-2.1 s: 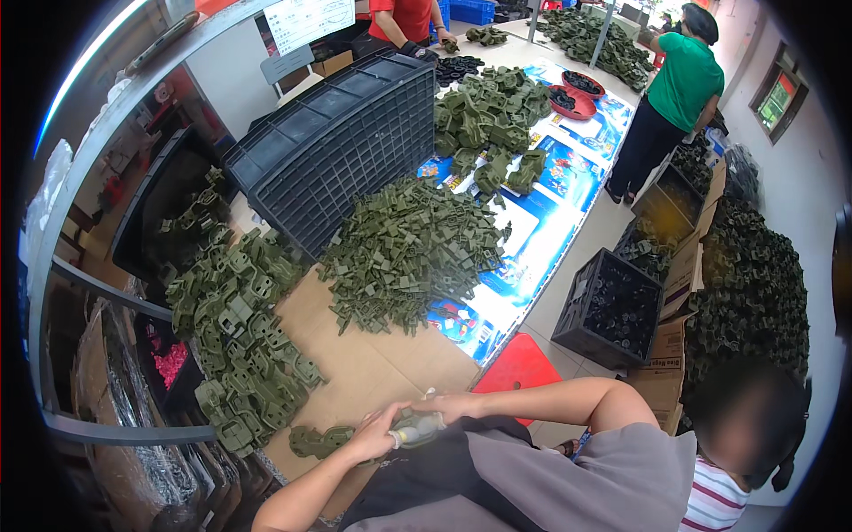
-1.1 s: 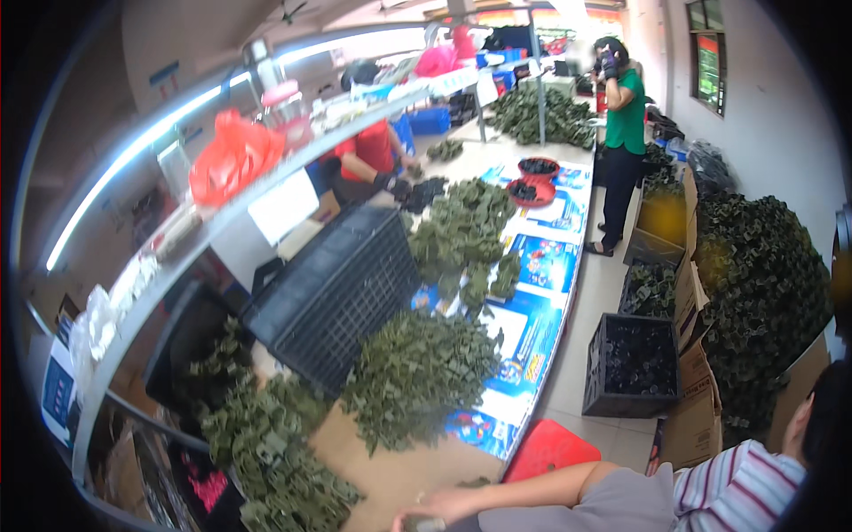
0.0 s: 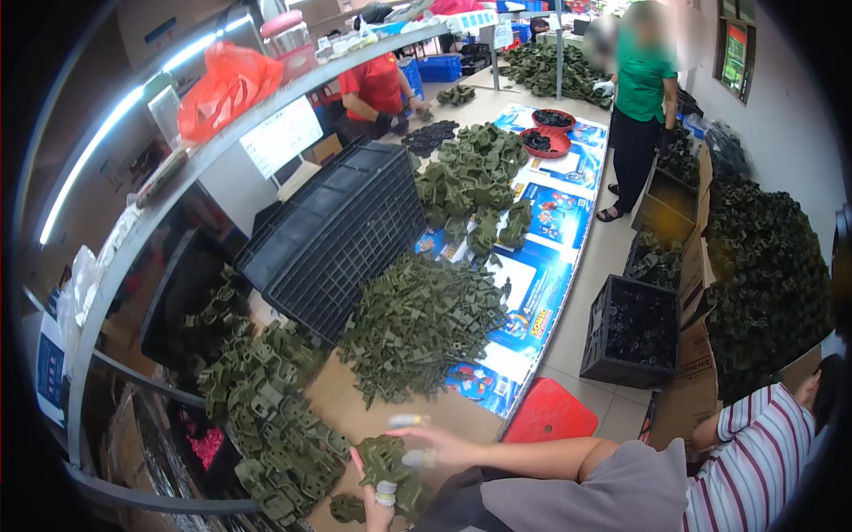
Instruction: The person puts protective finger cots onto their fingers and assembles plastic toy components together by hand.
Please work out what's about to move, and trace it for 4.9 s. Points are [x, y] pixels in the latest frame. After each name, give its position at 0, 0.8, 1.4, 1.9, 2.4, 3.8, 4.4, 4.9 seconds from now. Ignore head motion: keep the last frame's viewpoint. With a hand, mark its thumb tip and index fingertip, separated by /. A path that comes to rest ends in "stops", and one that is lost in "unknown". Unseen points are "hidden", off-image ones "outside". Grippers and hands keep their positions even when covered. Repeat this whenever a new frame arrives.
green plastic toy vehicle body assembly: [390, 472] [384, 445] [377, 473] [441, 487] [448, 486] [394, 463] [496, 235] hidden
left hand: [392, 477]/[346, 449] [372, 482]/[333, 457] [353, 482]/[342, 462] [427, 508]/[416, 480] [445, 507]/[438, 465] [363, 472]/[323, 454] [381, 479]/[371, 463] [337, 457]/[304, 469]
right hand: [407, 462]/[389, 425] [426, 439]/[422, 403] [417, 484]/[400, 447] [469, 485]/[439, 461] [475, 484]/[438, 468] [434, 467]/[418, 435] [512, 245]/[506, 250] [469, 281]/[475, 264]

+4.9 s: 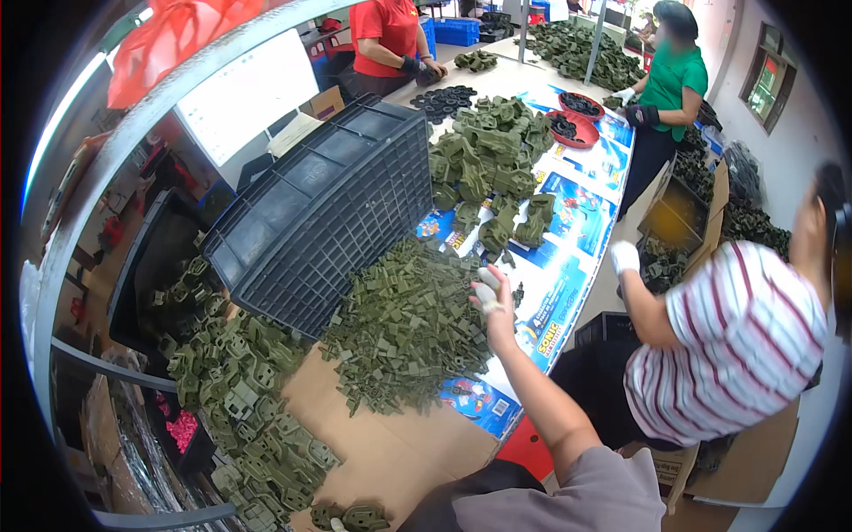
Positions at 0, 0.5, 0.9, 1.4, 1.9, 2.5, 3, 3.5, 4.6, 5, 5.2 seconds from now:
olive green toy vehicle shell: [351, 516] [357, 523] [349, 517] [343, 507] [352, 505] [371, 473] [375, 461] [339, 503] [355, 497] [388, 494] [388, 494]
green plastic toy chassis insert: hidden hidden hidden hidden hidden hidden hidden [408, 442] [397, 462] stops
left hand: [321, 494]/[285, 504] outside [331, 524]/[325, 507] [303, 483]/[293, 462] [325, 511]/[298, 504] [375, 499]/[331, 469] [411, 507]/[347, 484] [346, 523]/[323, 500] [336, 500]/[340, 484] [396, 509]/[371, 473] [398, 512]/[375, 476]
right hand: [480, 289]/[489, 267] [686, 516]/[732, 458] [708, 511]/[749, 467] [718, 521]/[758, 486] [556, 429]/[533, 338] [405, 488]/[385, 438] [419, 496]/[399, 453] [438, 456]/[425, 417] [446, 350]/[449, 341] [417, 481]/[399, 476] [422, 483]/[399, 477]

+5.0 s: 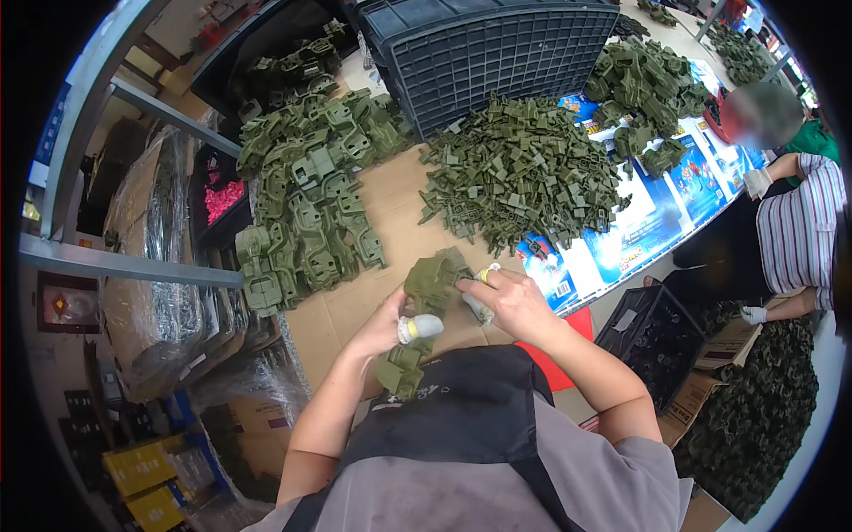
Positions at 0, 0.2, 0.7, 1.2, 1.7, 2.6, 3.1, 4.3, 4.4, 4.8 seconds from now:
olive green toy vehicle shell: [418, 319] [417, 321] [427, 323] [435, 327] [399, 316] [431, 338] [428, 342] [404, 298] [398, 301] [416, 285]
left hand: [438, 324]/[432, 276] [438, 329]/[433, 282] [448, 332]/[447, 295] [448, 340]/[450, 305] [379, 294]/[405, 298] [430, 309]/[451, 318] [431, 312]/[445, 316] [416, 302]/[380, 277] [415, 304]/[380, 279] [381, 298]/[335, 273]
right hand: [477, 304]/[466, 287] [480, 310]/[463, 290] [488, 311]/[464, 297] [479, 324]/[462, 305] [533, 262]/[531, 247] [473, 365]/[448, 364] [472, 367]/[452, 366] [440, 344]/[434, 291] [443, 345]/[433, 292] [462, 321]/[459, 280]

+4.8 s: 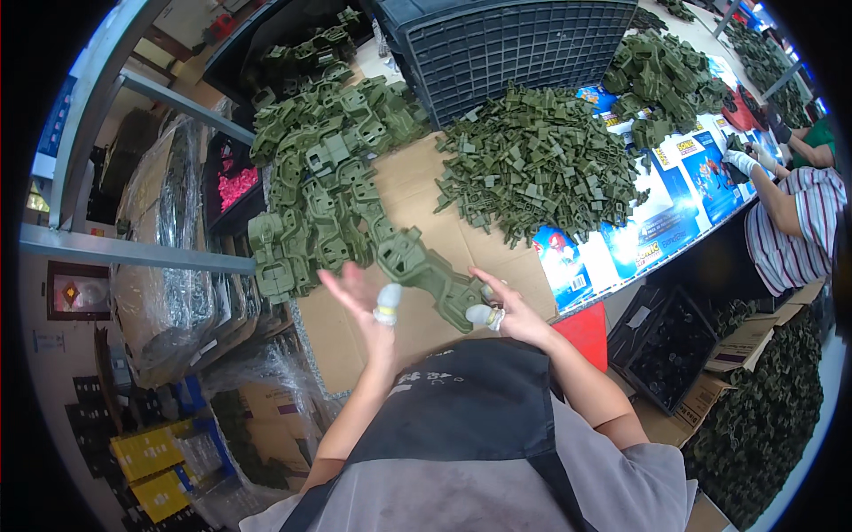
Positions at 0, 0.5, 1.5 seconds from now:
olive green toy vehicle shell: [429, 275] [441, 343] [462, 332]
left hand: [392, 287]/[346, 261] [444, 348]/[468, 303] [424, 344]/[429, 302]
right hand: [475, 312]/[472, 270] [496, 341]/[473, 306] [506, 334]/[495, 309]

